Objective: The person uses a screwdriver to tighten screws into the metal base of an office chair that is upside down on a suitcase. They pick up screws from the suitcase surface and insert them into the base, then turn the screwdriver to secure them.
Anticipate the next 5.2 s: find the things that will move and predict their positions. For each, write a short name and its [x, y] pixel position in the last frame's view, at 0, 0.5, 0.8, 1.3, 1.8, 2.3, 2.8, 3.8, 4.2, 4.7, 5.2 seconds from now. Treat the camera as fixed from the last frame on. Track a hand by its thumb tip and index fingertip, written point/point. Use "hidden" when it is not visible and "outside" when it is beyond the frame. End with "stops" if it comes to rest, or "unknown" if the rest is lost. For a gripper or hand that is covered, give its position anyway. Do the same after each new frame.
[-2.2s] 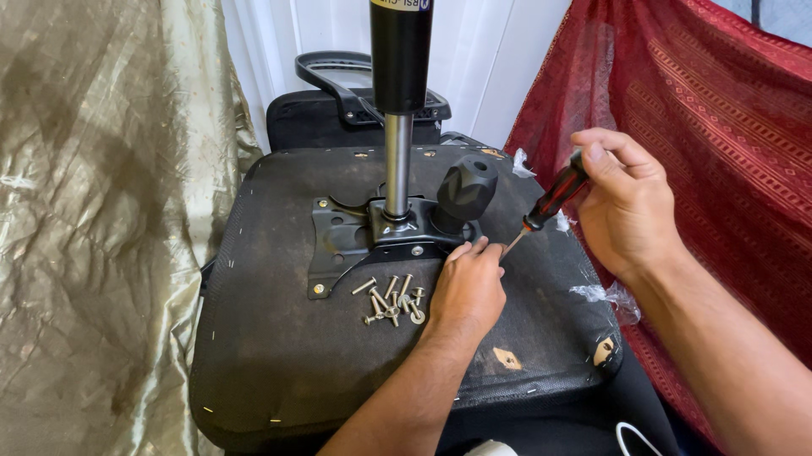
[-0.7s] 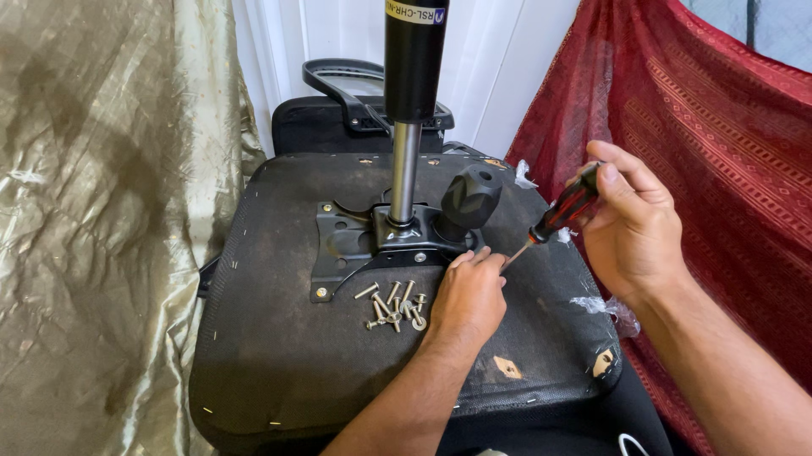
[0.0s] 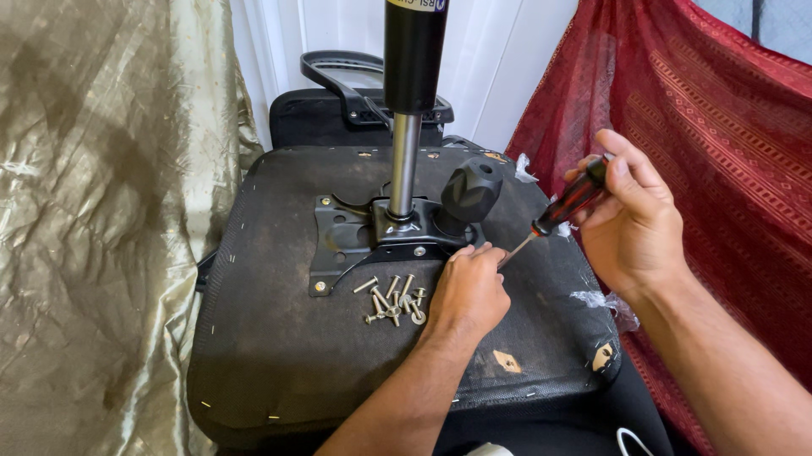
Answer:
right hand: [620, 159]/[606, 137] [603, 164]/[596, 141] [610, 161]/[586, 137] [580, 163]/[571, 135] [581, 156]/[576, 139] [606, 152]/[583, 146] [613, 150]/[583, 138] [600, 152]/[580, 149] [613, 150]/[581, 138] [611, 147]/[580, 138] [598, 150]/[578, 137]

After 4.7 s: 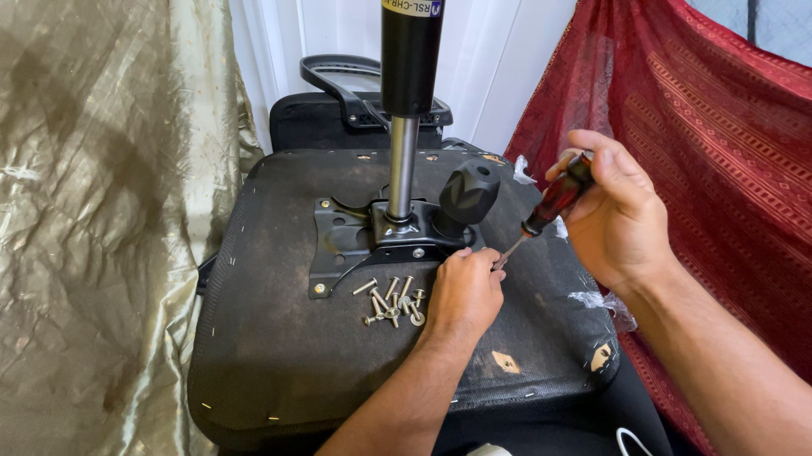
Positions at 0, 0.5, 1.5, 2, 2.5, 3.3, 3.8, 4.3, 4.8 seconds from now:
right hand: [607, 149]/[577, 140] [595, 152]/[575, 138] [615, 147]/[580, 133] [606, 148]/[572, 132] [581, 155]/[571, 123] [592, 152]/[563, 127] [571, 153]/[554, 127] [562, 158]/[549, 135] [572, 151]/[561, 132]

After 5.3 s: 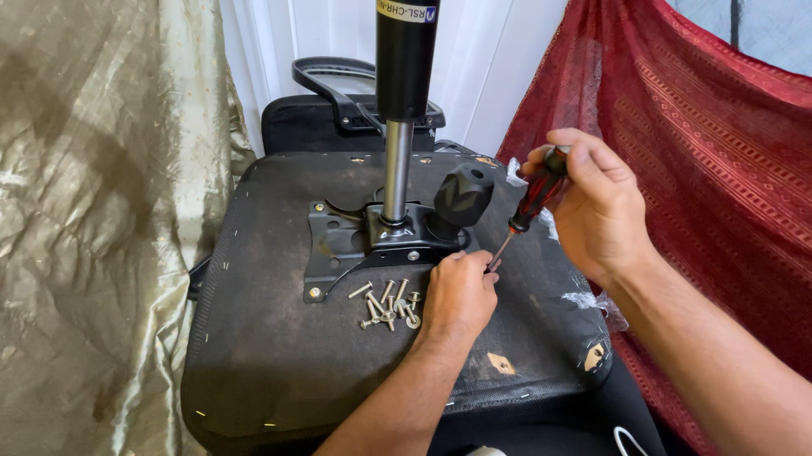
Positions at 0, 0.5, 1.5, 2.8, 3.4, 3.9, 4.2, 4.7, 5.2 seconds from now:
right hand: [580, 147]/[556, 139] [579, 153]/[559, 147] [584, 156]/[560, 141] [575, 165]/[560, 143] [577, 159]/[558, 141] [564, 160]/[564, 143] [591, 149]/[565, 141] [574, 154]/[562, 137] [577, 148]/[580, 142]

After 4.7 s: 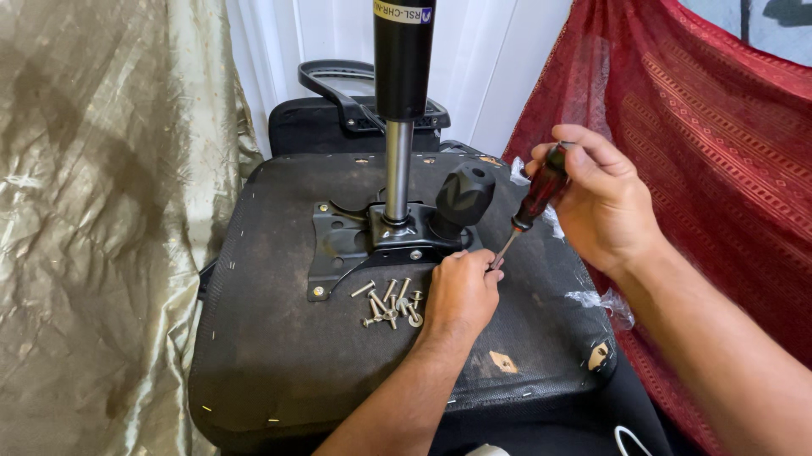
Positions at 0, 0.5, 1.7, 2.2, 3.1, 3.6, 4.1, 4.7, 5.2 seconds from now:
red and black screwdriver: [533, 204] [540, 204] [532, 204] [524, 207] [529, 212] [546, 208] [562, 205] [425, 199] [322, 207]
silver screw: hidden hidden [492, 270] [491, 275] [495, 274] [490, 277] [472, 280] [447, 285] [447, 285]
left hand: [500, 271]/[495, 264] [500, 271]/[496, 263] [496, 279]/[494, 262] [499, 280]/[494, 268] [501, 277]/[496, 262] [503, 279]/[498, 266] [480, 292]/[483, 269] [316, 262]/[327, 240] [321, 278]/[329, 260]
right hand: [574, 151]/[562, 134] [577, 144]/[581, 139] [586, 144]/[551, 135] [563, 159]/[542, 146] [563, 158]/[551, 147] [610, 145]/[586, 136] [642, 127]/[621, 128] [459, 116]/[434, 118] [328, 135]/[316, 126]

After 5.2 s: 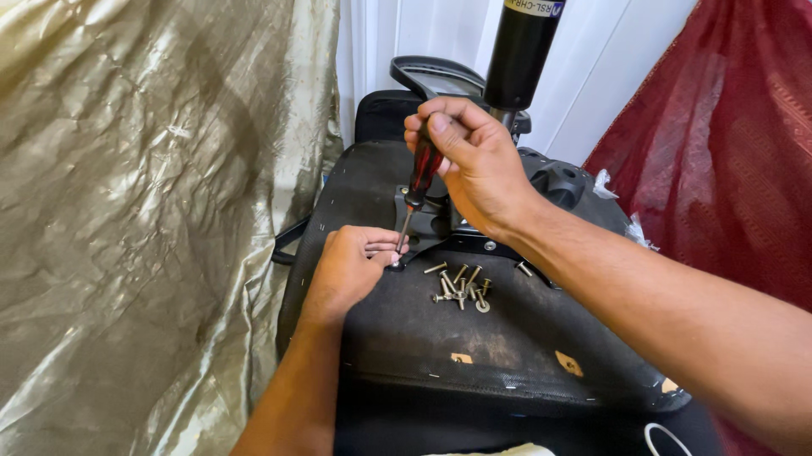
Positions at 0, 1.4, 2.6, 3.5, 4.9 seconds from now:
red and black screwdriver: [419, 184] [398, 200] [398, 209] [390, 209] [409, 199]
left hand: [395, 253]/[404, 238] [386, 257]/[399, 246] [390, 265]/[392, 254] [394, 265]/[395, 249] [394, 265]/[400, 246]
right hand: [436, 119]/[425, 111] [392, 175]/[383, 144] [408, 184]/[383, 156] [398, 168]/[371, 157] [418, 154]/[401, 137]

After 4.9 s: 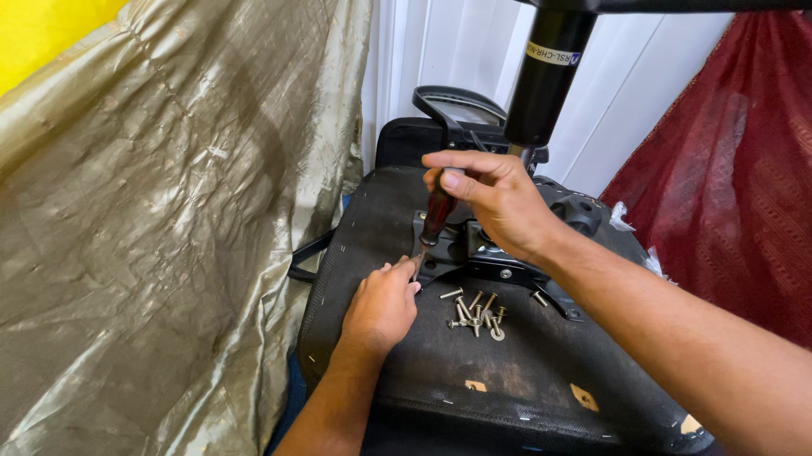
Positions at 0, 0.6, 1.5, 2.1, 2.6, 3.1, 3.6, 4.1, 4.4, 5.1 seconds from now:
right hand: [445, 180]/[429, 162] [445, 176]/[432, 160] [453, 172]/[432, 165] [444, 173]/[429, 159] [437, 169]/[430, 160] [451, 165]/[427, 160] [452, 169]/[433, 159] [429, 176]/[419, 162] [458, 163]/[431, 161] [466, 168]/[445, 165]

